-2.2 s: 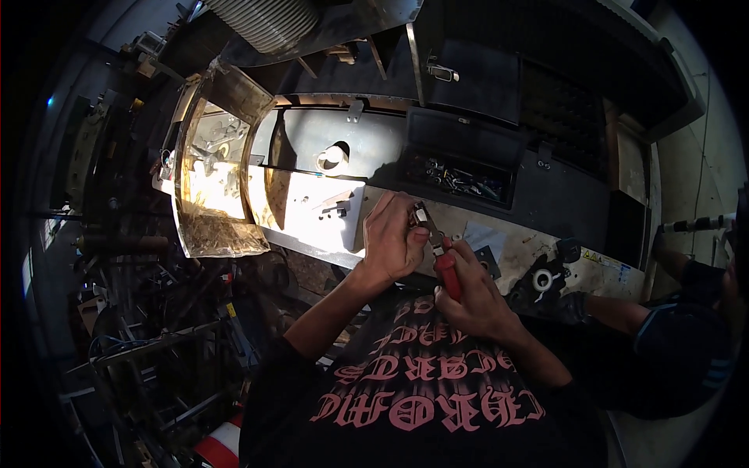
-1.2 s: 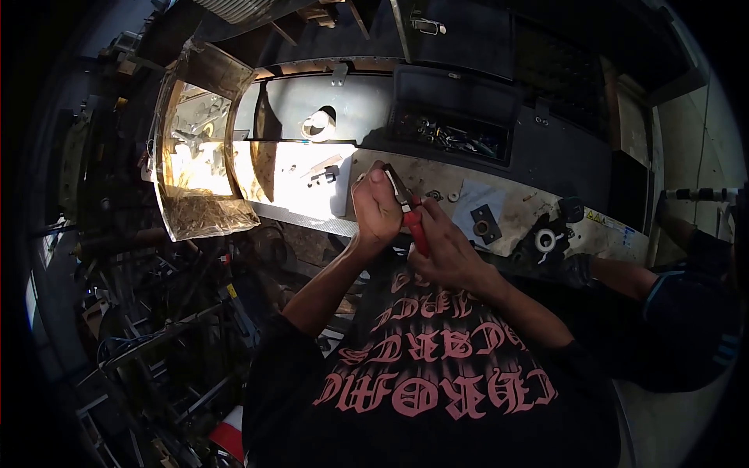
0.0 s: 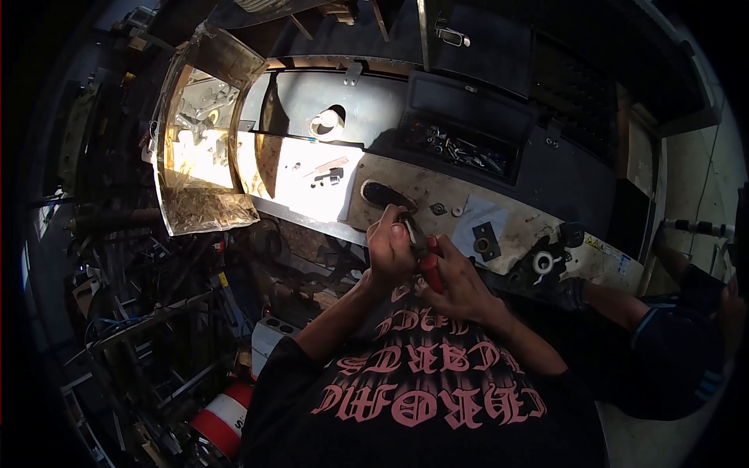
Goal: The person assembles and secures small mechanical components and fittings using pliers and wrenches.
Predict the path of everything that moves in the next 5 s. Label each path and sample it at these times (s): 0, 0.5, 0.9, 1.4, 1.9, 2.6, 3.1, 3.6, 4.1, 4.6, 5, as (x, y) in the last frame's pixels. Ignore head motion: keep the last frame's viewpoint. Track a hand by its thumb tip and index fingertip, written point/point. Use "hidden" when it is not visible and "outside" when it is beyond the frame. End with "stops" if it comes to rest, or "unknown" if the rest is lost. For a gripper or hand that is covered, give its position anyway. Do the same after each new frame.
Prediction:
red-handled pliers: (425, 255) (447, 253) (443, 248) (433, 250) (425, 245) (431, 247) (405, 249) (351, 208) (271, 167) (172, 198) (156, 167)
small metal fitting with copper tip: (404, 219) (403, 248) (395, 241) (393, 236) (392, 220) (409, 209) (369, 226) (337, 173) (275, 120) (178, 159) (160, 124)
silver combination wrench: hidden hidden hidden hidden hidden hidden hidden (203, 110) (203, 110) (221, 106) (215, 96)
left hand: (399, 222)/(408, 213) (406, 268)/(411, 229) (407, 260)/(393, 218) (407, 251)/(392, 219) (390, 231)/(397, 211) (411, 216)/(407, 214) (364, 230)/(368, 230) (325, 276)/(324, 268) (224, 156)/(226, 154) (234, 104)/(238, 99) (219, 90)/(221, 90)
right hand: (427, 289)/(422, 261) (450, 283)/(443, 258) (459, 280)/(450, 248) (450, 282)/(446, 257) (436, 275)/(429, 248) (442, 272)/(433, 241) (415, 270)/(408, 259) (358, 229)/(352, 218) (268, 192)/(266, 184) (166, 227)/(165, 220) (155, 199)/(150, 188)

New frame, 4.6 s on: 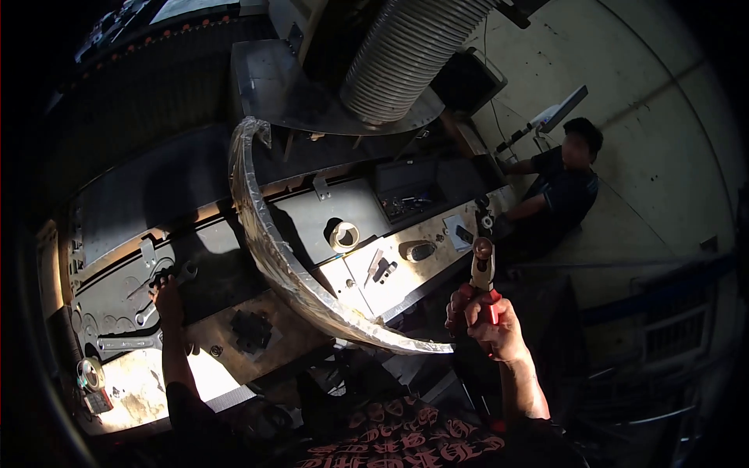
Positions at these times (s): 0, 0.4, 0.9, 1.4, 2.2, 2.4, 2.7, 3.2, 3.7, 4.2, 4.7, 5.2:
red-handled pliers: (481, 289) (461, 278) (371, 301) (363, 277) (373, 280) (369, 282) (359, 285) (353, 283) (355, 282) (379, 274) (371, 329) (331, 351)
small metal fitting with copper tip: (482, 247) (460, 227) (339, 256) (320, 251) (321, 268) (314, 275) (302, 277) (301, 276) (306, 276) (334, 269) (313, 296) (301, 326)
silver combination wrench: (164, 295) (172, 276) (282, 381) (357, 385) (367, 393) (359, 394) (344, 392) (335, 383) (336, 380) (327, 377) (224, 362) (209, 356)
left hand: (171, 288)/(169, 280) (162, 268)/(162, 269) (267, 336)/(291, 329) (336, 334)/(357, 341) (336, 342)/(360, 354) (330, 344)/(354, 357) (324, 345)/(345, 353) (321, 340)/(344, 353) (320, 341)/(345, 354) (332, 330)/(344, 353) (224, 352)/(224, 355) (208, 342)/(199, 331)
right hand: (471, 336)/(474, 325) (450, 330)/(449, 320) (381, 338)/(375, 329) (366, 315)/(367, 293) (381, 307)/(381, 283) (382, 303)/(379, 279) (379, 309)/(368, 284) (369, 305)/(360, 287) (375, 302)/(364, 282) (394, 293)/(389, 277) (382, 363)/(375, 367) (349, 378)/(342, 372)

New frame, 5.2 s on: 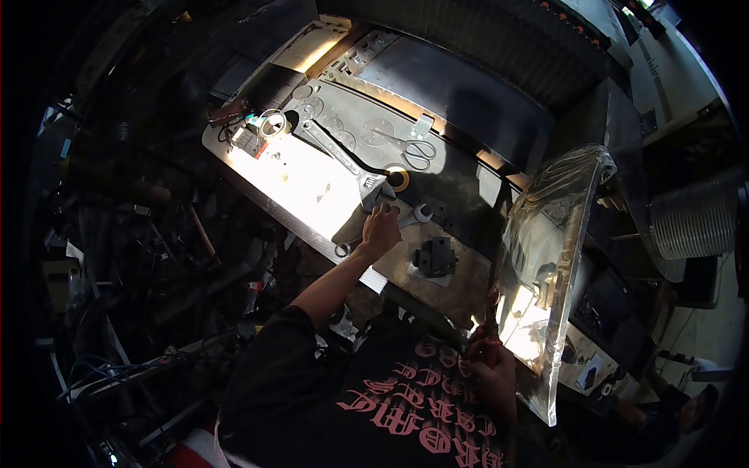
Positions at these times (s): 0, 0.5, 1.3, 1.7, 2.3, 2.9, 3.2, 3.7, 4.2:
red-handled pliers: (487, 333) (485, 346) (488, 331) (475, 339) (456, 339) (458, 337) (458, 335) (463, 317) (457, 318)
small metal fitting with copper tip: (493, 297) (493, 315) hidden hidden (460, 304) (461, 303) (459, 299) (451, 288) (446, 289)
large adjustable wrench: (351, 165) (348, 169) (358, 278) (345, 299) (370, 312) (381, 312) (386, 311) (399, 318) (394, 322)
left hand: (391, 224)/(394, 210) (366, 185)/(373, 175) (390, 271)/(394, 258) (376, 277)/(380, 288) (383, 294)/(385, 306) (392, 300)/(396, 307) (393, 303)/(398, 303) (406, 312)/(406, 313) (408, 314)/(405, 317)
right hand: (470, 361)/(472, 353) (465, 377)/(467, 370) (469, 357)/(471, 347) (455, 366)/(455, 357) (443, 377)/(442, 365) (447, 375)/(450, 368) (444, 368)/(444, 357) (456, 342)/(458, 329) (454, 344)/(456, 330)

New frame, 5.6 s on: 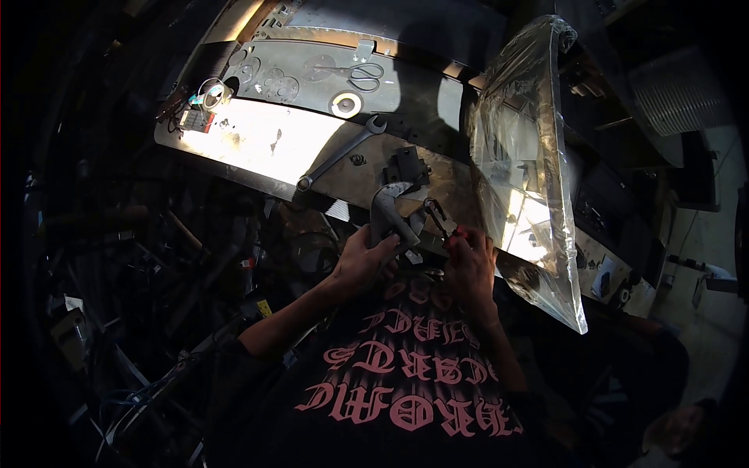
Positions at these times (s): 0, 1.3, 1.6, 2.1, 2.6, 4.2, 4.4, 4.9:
red-handled pliers: (452, 232) (449, 224) (451, 225) (446, 225) (442, 227) (442, 232) (443, 231) (436, 233)
small metal fitting with copper tip: (428, 205) (422, 199) (425, 200) (417, 204) (415, 206) (412, 213) (412, 215) (405, 215)
left hand: (398, 235)/(396, 243) (400, 233)/(393, 252) (397, 241)/(392, 255) (400, 246)/(392, 257) (402, 248)/(392, 259) (398, 257)/(390, 263) stops

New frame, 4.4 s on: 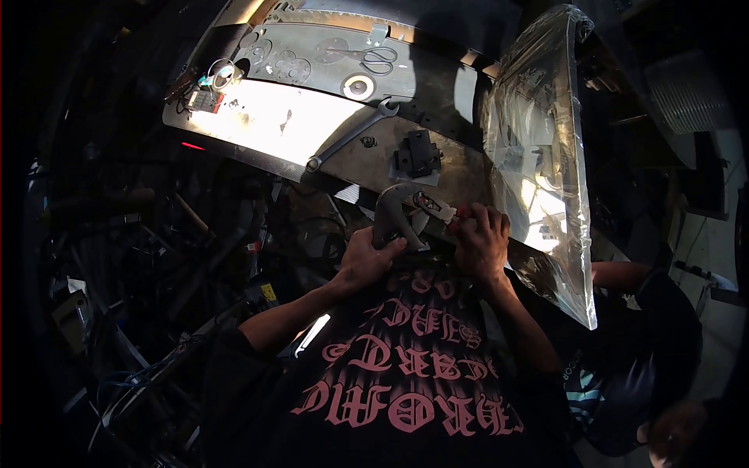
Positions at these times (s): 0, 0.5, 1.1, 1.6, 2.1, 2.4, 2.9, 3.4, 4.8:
red-handled pliers: (453, 214) (447, 215) (428, 218) (418, 211) (431, 214) (458, 199) (468, 202) stops
small metal fitting with copper tip: (421, 199) (414, 199) (408, 192) (401, 185) hidden hidden hidden hidden (295, 245)
large adjustable wrench: (385, 234) (380, 235) (375, 232) (370, 226) (365, 232) (353, 235) (312, 283) (334, 256) (376, 250)
left hand: (403, 244)/(395, 249) (399, 241)/(391, 247) (394, 237)/(387, 237) (388, 229)/(381, 234) (385, 238)/(378, 237) (374, 228)/(369, 236) (312, 261)/(321, 275) (336, 277)/(328, 270) (297, 243)/(295, 245)
right hand: (461, 235)/(459, 217) (457, 239)/(455, 222) (427, 253)/(431, 230) (418, 248)/(423, 217) (436, 242)/(434, 224) (451, 231)/(451, 208) (466, 213)/(473, 201) (348, 240)/(336, 246) (373, 241)/(380, 249)

